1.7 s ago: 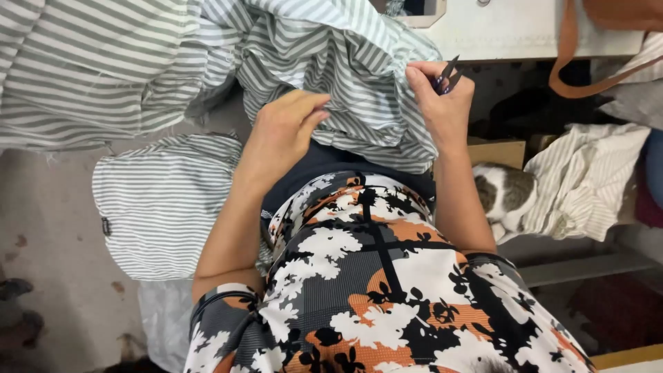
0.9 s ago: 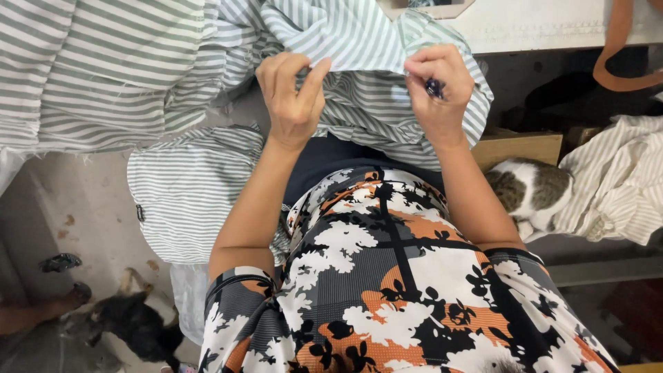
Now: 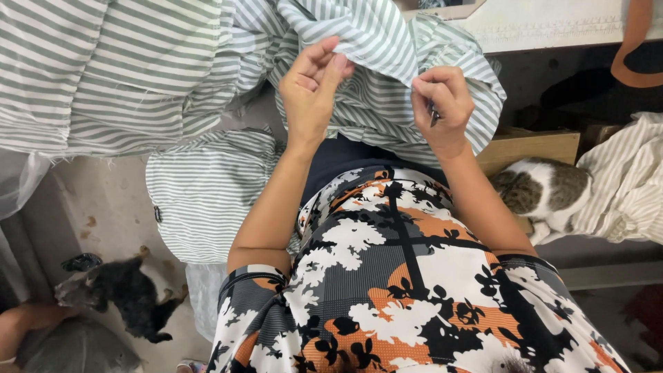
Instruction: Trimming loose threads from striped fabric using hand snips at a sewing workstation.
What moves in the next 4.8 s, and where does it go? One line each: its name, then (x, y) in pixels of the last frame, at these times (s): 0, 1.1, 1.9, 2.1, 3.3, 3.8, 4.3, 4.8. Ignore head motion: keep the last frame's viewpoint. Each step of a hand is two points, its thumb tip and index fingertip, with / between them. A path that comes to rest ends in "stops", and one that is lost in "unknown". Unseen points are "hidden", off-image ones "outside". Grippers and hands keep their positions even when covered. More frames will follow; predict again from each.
blue-handled thread snips: (433, 112) outside (413, 41) (413, 41) (442, 32) (418, 49) stops
green and white striped garment piece: (378, 73) (398, 69) (378, 83) (377, 83) (389, 84) (385, 86) stops
left hand: (342, 61)/(337, 41) (380, 6)/(389, 4) (387, 8)/(396, 18) (389, 7)/(393, 22) (397, 28)/(398, 21) (395, 20)/(402, 25) stops
right hand: (419, 80)/(416, 84) outside (395, 44)/(394, 30) (393, 42)/(395, 29) (431, 31)/(419, 33) (402, 50)/(403, 39) stops

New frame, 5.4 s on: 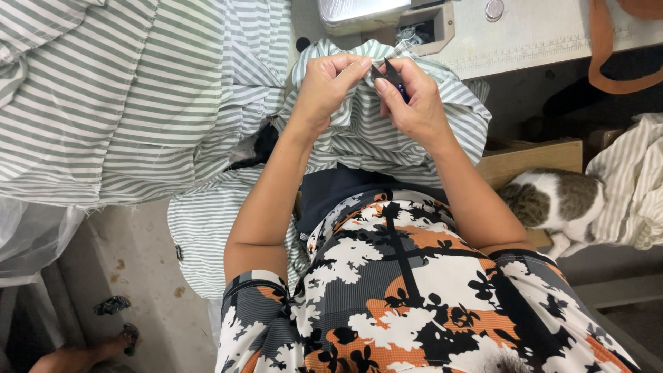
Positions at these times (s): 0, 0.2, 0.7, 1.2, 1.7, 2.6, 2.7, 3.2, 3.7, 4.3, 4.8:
blue-handled thread snips: (394, 81) (393, 80) (390, 99) (390, 91) (399, 91) (399, 70) (403, 68) (412, 65) (418, 81) (436, 78) (407, 105)
green and white striped garment piece: (368, 116) (367, 116) (363, 116) (369, 121) (373, 126) (374, 123) (373, 123) (380, 128) (382, 128) (379, 123) (371, 118)
left hand: (370, 61)/(378, 68) (369, 62)/(375, 75) (372, 64)/(376, 81) (373, 67)/(371, 80) (372, 77)/(373, 79) (372, 73)/(375, 71) (368, 71)/(372, 72) (387, 91)/(378, 71) (379, 70)/(377, 75) (388, 82)/(380, 75) (363, 59)/(371, 54)
right hand: (378, 82)/(380, 76) (377, 83)/(379, 78) (384, 72)/(376, 88) (389, 69)/(382, 89) (397, 68)/(392, 88) (375, 71)/(383, 76) (375, 69)/(385, 76) (384, 70)/(384, 80) (390, 76)/(387, 98) (413, 60)/(402, 69) (385, 85)/(389, 99)

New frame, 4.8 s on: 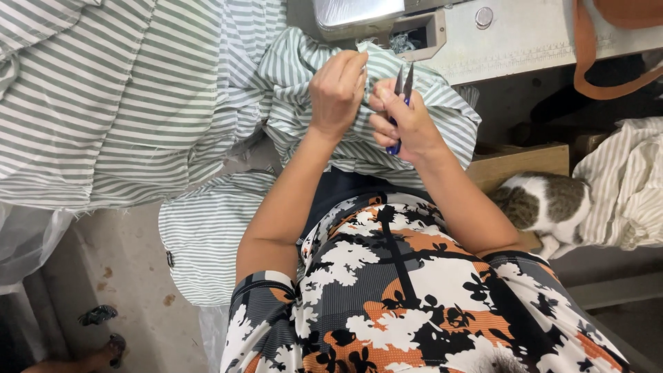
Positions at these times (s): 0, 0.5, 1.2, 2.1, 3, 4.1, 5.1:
blue-handled thread snips: (400, 106) (423, 79) (399, 74) (475, 64) hidden (492, 47) (488, 42)
green and white striped garment piece: (365, 119) (369, 117) (370, 121) (377, 118) (353, 121) (380, 119) (358, 109)
left hand: (357, 62)/(364, 57) (366, 73)/(359, 74) (360, 86)/(348, 57) (361, 87)/(364, 66) (324, 68)/(334, 67) (339, 104)/(329, 77) (314, 101)/(318, 95)
right hand: (378, 86)/(382, 101) (405, 57)/(404, 72) (375, 57)/(376, 67) (435, 44)/(444, 59) (368, 103)/(366, 74) (434, 37)/(442, 31) (379, 139)/(380, 128)

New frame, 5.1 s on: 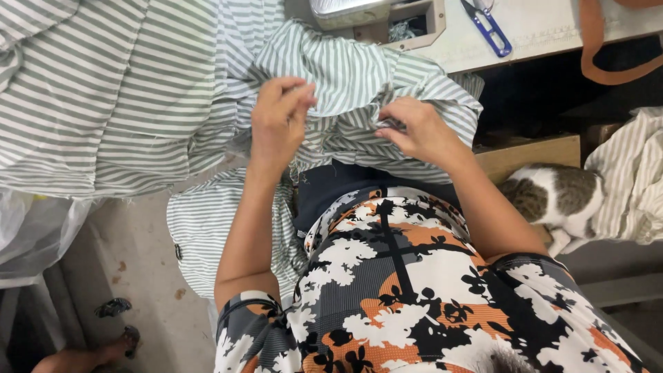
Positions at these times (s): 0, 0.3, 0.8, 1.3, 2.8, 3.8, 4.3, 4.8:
green and white striped garment piece: (357, 104) (371, 109) (355, 115) (335, 117) (352, 108) (366, 105) (358, 108) (358, 107)
left hand: (312, 96)/(315, 89) (361, 72)/(365, 44) (327, 75)/(330, 67) (278, 46)/(270, 55) (249, 39)/(270, 21) (330, 76)/(338, 64) (303, 70)/(311, 65) (327, 64)/(317, 64)
right hand: (379, 133)/(379, 122) (380, 118)/(392, 108) (369, 105)/(366, 94) (342, 99)/(352, 95) (412, 87)/(403, 69) (403, 71)/(407, 69) (412, 69)/(417, 73) (401, 55)/(407, 55)

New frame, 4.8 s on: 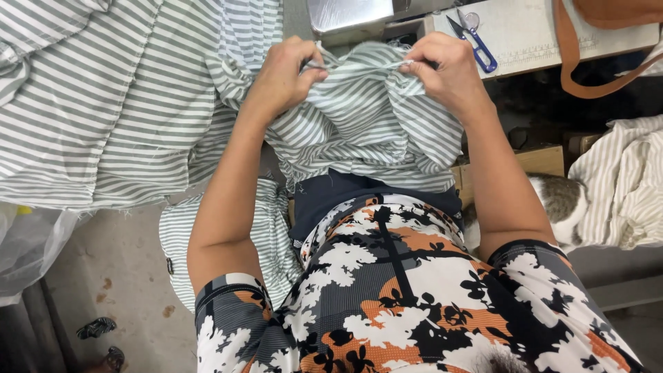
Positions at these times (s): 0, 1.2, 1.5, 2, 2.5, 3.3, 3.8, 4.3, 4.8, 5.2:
green and white striped garment piece: (357, 114) (377, 133) (396, 136) (395, 140) (392, 135) (360, 127) (348, 118) (368, 120) (376, 122) (378, 121)
left hand: (327, 73)/(317, 72) (318, 80)/(329, 93) (350, 81)/(363, 92) (370, 104)/(374, 107) (368, 97)/(368, 102) (317, 80)/(327, 68) (320, 35)/(304, 21) (359, 93)/(360, 83) (366, 89)/(371, 90) (371, 89)/(374, 85)
right hand: (399, 64)/(404, 64) (439, 111)/(429, 113) (453, 129)/(447, 130) (444, 126)/(444, 125) (439, 119)/(444, 114) (388, 89)/(387, 78) (389, 86)/(380, 84) (382, 85)/(385, 81) (378, 95)/(382, 85) (381, 96)/(383, 91)

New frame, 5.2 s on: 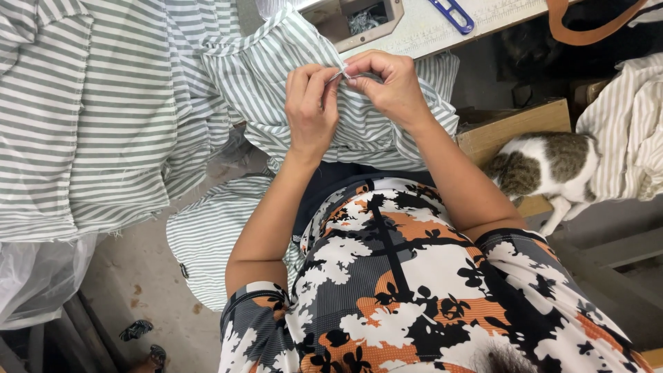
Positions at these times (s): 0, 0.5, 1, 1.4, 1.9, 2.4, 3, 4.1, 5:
green and white striped garment piece: (347, 109) (353, 119) (349, 112) (339, 109) (333, 111) (340, 112) (329, 117) (324, 124) (305, 115)
left hand: (332, 76)/(335, 71) (328, 75)/(330, 77) (293, 66)/(294, 67) (276, 53)/(278, 56) (264, 57)/(267, 60) (305, 74)/(320, 80) (319, 96)/(316, 86) (316, 111)/(320, 111) (275, 129)/(277, 128)
right hand: (347, 81)/(347, 75) (343, 84)/(343, 78) (408, 82)/(420, 62) (389, 97)/(396, 76) (399, 70)/(415, 82) (392, 108)/(406, 55) (332, 98)/(330, 80) (337, 101)/(314, 96) (346, 74)/(334, 89)

